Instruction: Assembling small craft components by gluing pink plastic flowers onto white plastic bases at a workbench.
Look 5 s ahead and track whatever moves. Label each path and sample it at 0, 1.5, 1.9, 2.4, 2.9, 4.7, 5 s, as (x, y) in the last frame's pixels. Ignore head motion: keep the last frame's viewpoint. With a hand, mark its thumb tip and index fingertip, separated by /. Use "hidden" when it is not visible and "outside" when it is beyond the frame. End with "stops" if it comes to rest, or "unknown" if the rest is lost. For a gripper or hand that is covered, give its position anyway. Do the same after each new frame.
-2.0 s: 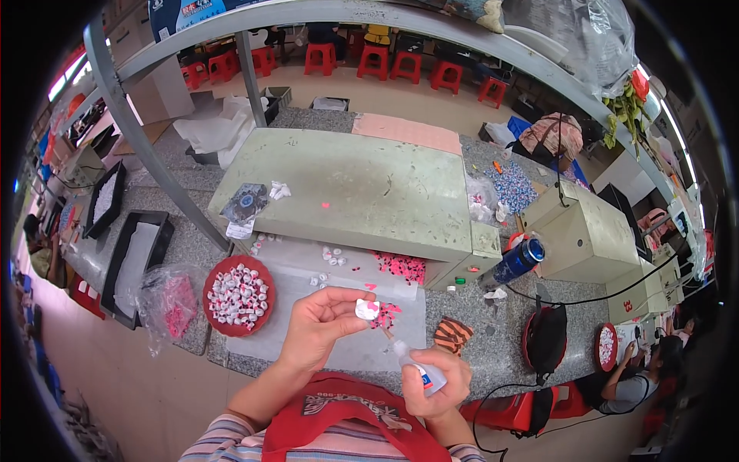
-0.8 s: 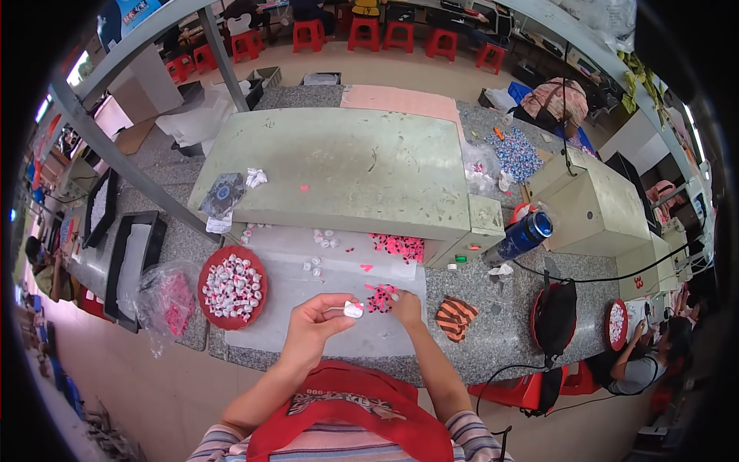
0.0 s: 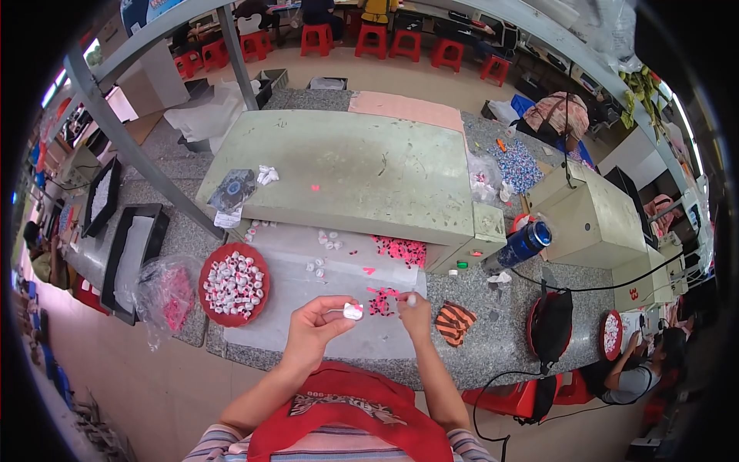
small glue bottle: (411, 300) (403, 317) (417, 334) (405, 331) (382, 307) (394, 375) (404, 371)
white plastic base: (352, 311) (362, 302) (372, 317) (363, 327) hidden hidden hidden
white plastic base: (319, 273) (319, 273) (319, 273) (319, 273) (319, 273) (338, 310) (342, 308)
small pink and black plastic flower: hidden (366, 303) (374, 318) hidden hidden hidden hidden
left hand: (350, 323)/(349, 301) (357, 307)/(364, 292) (357, 321)/(365, 305) (357, 336)/(358, 321) (255, 287)/(248, 284) (354, 320)/(341, 295) (351, 318)/(340, 295)
right hand: (399, 303)/(400, 298) (372, 313)/(376, 302) (379, 327)/(386, 314) (369, 326)/(370, 318) (363, 304)/(365, 305) (377, 364)/(388, 351) (387, 361)/(398, 346)

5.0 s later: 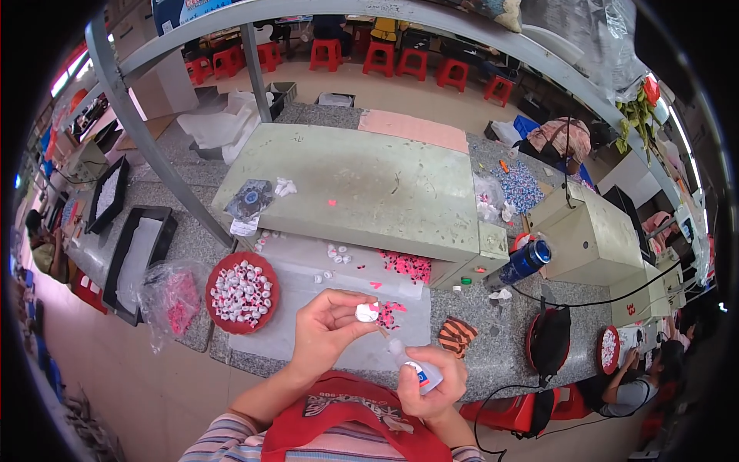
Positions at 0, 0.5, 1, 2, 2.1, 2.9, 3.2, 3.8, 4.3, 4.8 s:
small glue bottle: (420, 372) (424, 374) (421, 375) hidden hidden (419, 347) (415, 347) (417, 335) (408, 330) (420, 338)
white plastic base: (367, 312) (369, 315) (371, 315) (377, 318) (378, 320) (374, 329) (378, 328) (389, 308) (384, 302) (379, 335)
small pink and black plastic flower: hidden hidden hidden hidden hidden (381, 333) (379, 333) (385, 324) (383, 316) hidden
left hand: (368, 324)/(360, 302) (369, 332)/(363, 304) (370, 330)/(364, 304) (368, 337)/(368, 313) (368, 337)/(368, 314) (370, 341)/(376, 318) (370, 341)/(379, 319) (379, 325)/(385, 311) (371, 309)/(377, 298) (373, 345)/(373, 324)
right hand: (404, 363)/(416, 349) (407, 366)/(418, 352) (404, 367)/(415, 353) (393, 328)/(395, 323) (395, 329)/(395, 324) (383, 339)/(389, 334) (381, 342)/(391, 333) (386, 331)/(390, 318) (381, 322)/(388, 306) (384, 341)/(388, 328)

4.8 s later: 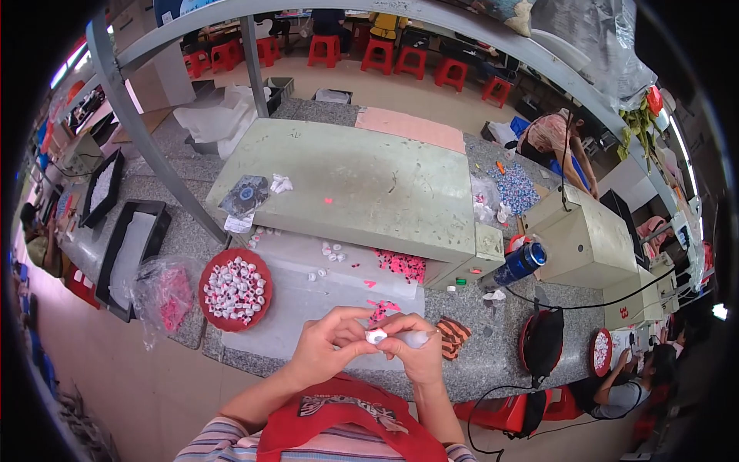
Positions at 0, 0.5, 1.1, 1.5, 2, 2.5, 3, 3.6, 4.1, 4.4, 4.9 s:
small glue bottle: (416, 338) (353, 314) (391, 307) (416, 306) (419, 366) (415, 366) (425, 365) (424, 366) (427, 316) (417, 319) (427, 329)
white plastic base: (376, 336) (320, 310) hidden hidden hidden hidden hidden hidden hidden hidden hidden
white plastic base: (322, 273) (322, 273) (341, 277) (366, 283) (372, 300) (370, 301) (368, 300) (365, 302) (297, 265) (211, 219) (224, 209)
left hand: (368, 345)/(369, 324) (316, 315)/(313, 307) (324, 278)/(321, 270) (365, 294)/(370, 269) (372, 313)/(367, 285) (370, 312)/(369, 286) (366, 316)/(366, 286) (363, 318)/(364, 288) (293, 272)/(286, 252) (218, 220)/(209, 217) (224, 210)/(215, 204)
right hand: (380, 341)/(383, 328) (332, 314)/(335, 312) (377, 309)/(384, 303) (405, 320)/(421, 298) (404, 354)/(420, 340) (401, 354)/(413, 341) (409, 357)/(420, 342) (410, 356)/(421, 343) (424, 322)/(425, 306) (415, 322)/(421, 307) (419, 332)/(430, 320)

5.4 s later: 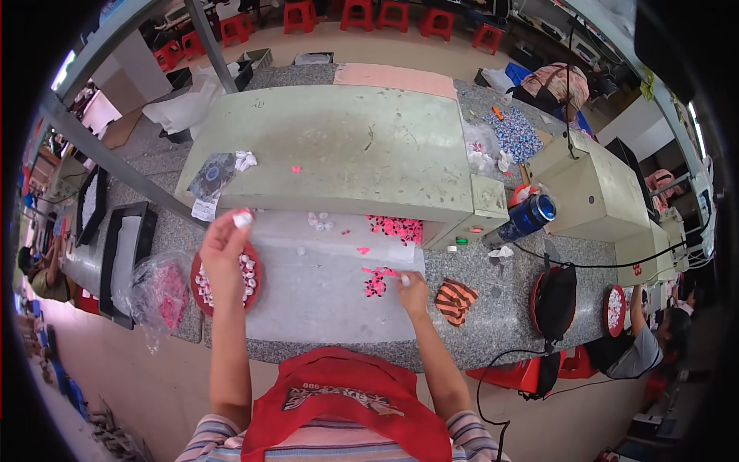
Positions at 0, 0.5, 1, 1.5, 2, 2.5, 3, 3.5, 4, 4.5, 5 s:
small glue bottle: (405, 281) (421, 290) (408, 322) (405, 330) (399, 327) (396, 324) (405, 336) (381, 317) (338, 295) (361, 288) (383, 298)
white plastic base: (242, 219) (344, 294) (361, 313) (358, 318) (353, 315) (347, 305) (358, 335) (344, 318) (308, 302) hidden hidden
white plastic base: (301, 251) (301, 251) (301, 251) (301, 251) (301, 251) (301, 251) (301, 251) (301, 251) (301, 251) (301, 261) (301, 285)
small pink and black plastic flower: hidden (392, 286) (369, 313) (365, 321) (360, 317) (352, 311) hidden hidden hidden hidden hidden
left hand: (244, 229)/(240, 214) (344, 307)/(342, 284) (355, 328)/(361, 303) (355, 328)/(364, 306) (350, 323)/(359, 305) (342, 313)/(351, 292) (349, 342)/(350, 325) (337, 326)/(339, 311) (306, 308)/(307, 301) (297, 259)/(298, 248) (294, 288)/(309, 262)
right hand: (398, 281)/(402, 275) (396, 288)/(394, 284) (370, 324)/(380, 318) (368, 327)/(375, 314) (364, 323)/(368, 313) (363, 319)/(368, 308) (360, 346)/(367, 329) (348, 325)/(351, 313) (313, 304)/(318, 300) (344, 295)/(352, 285) (373, 311)/(385, 283)

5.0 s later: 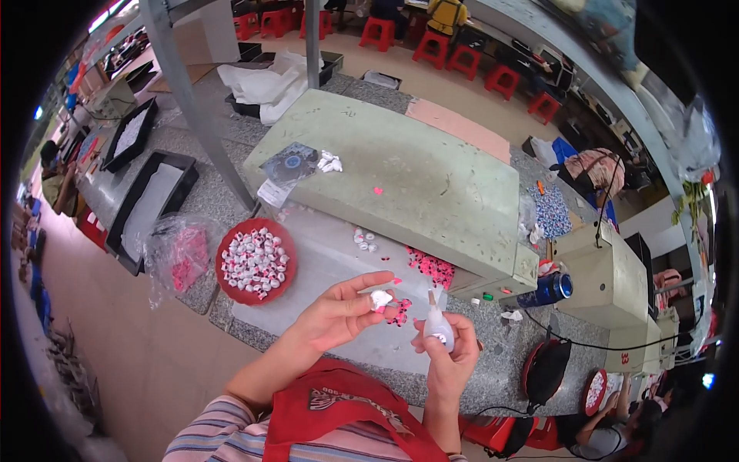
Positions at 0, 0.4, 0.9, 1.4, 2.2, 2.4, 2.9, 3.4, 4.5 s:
small glue bottle: (438, 329) (451, 386) (437, 384) (433, 386) (443, 386) (445, 385) (440, 389) (458, 347) (438, 350)
white plastic base: (381, 299) (397, 317) (394, 316) (394, 317) (392, 320) (389, 316) (391, 320) (383, 309) (401, 328)
left hand: (366, 299)/(386, 280) (397, 332)/(399, 309) (396, 330)/(393, 302) (396, 329)/(394, 306) (391, 337)/(393, 307) (389, 334)/(392, 304) (392, 334)/(397, 308) (384, 324)/(389, 298) (402, 342)/(407, 318)
right hand: (427, 338)/(442, 317) (440, 381)/(457, 363) (421, 379)/(439, 364) (417, 375)/(439, 365) (424, 377)/(444, 365) (430, 375)/(449, 364) (424, 380)/(442, 369) (445, 348)/(454, 334) (409, 344)/(415, 339)

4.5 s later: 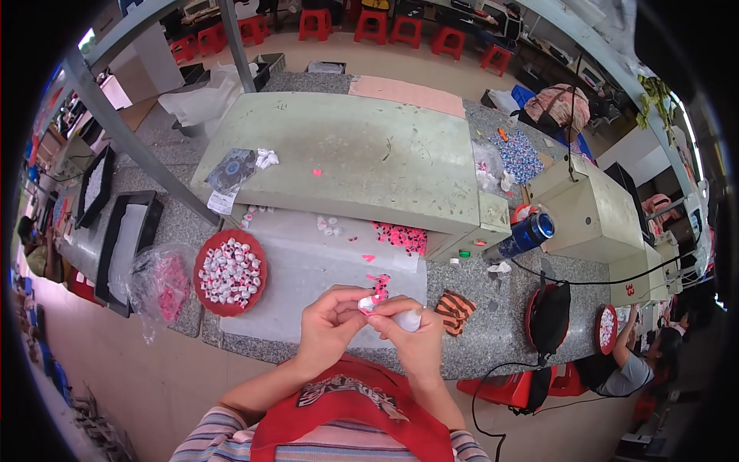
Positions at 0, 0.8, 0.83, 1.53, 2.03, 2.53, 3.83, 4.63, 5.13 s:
small glue bottle: (408, 320) (409, 331) (409, 331) (399, 321) (389, 314) (360, 296) (404, 358) (396, 360) (408, 359)
white plastic base: (367, 304) (367, 315) (368, 317) (368, 309) (352, 313) hidden hidden hidden hidden
left hand: (369, 318)/(368, 293) (363, 324)/(369, 306) (363, 325)/(369, 307) (353, 310)/(355, 295) (349, 323)/(350, 306) (268, 277)/(261, 264) (347, 304)/(343, 268) (348, 306)/(344, 279) (346, 308)/(344, 279)
right hand: (376, 320)/(381, 312) (374, 326)/(377, 308) (374, 326)/(377, 309) (367, 320)/(372, 302) (358, 315)/(360, 307) (340, 296)/(343, 296) (387, 354)/(402, 332) (378, 350)/(394, 334) (389, 352)/(403, 335)

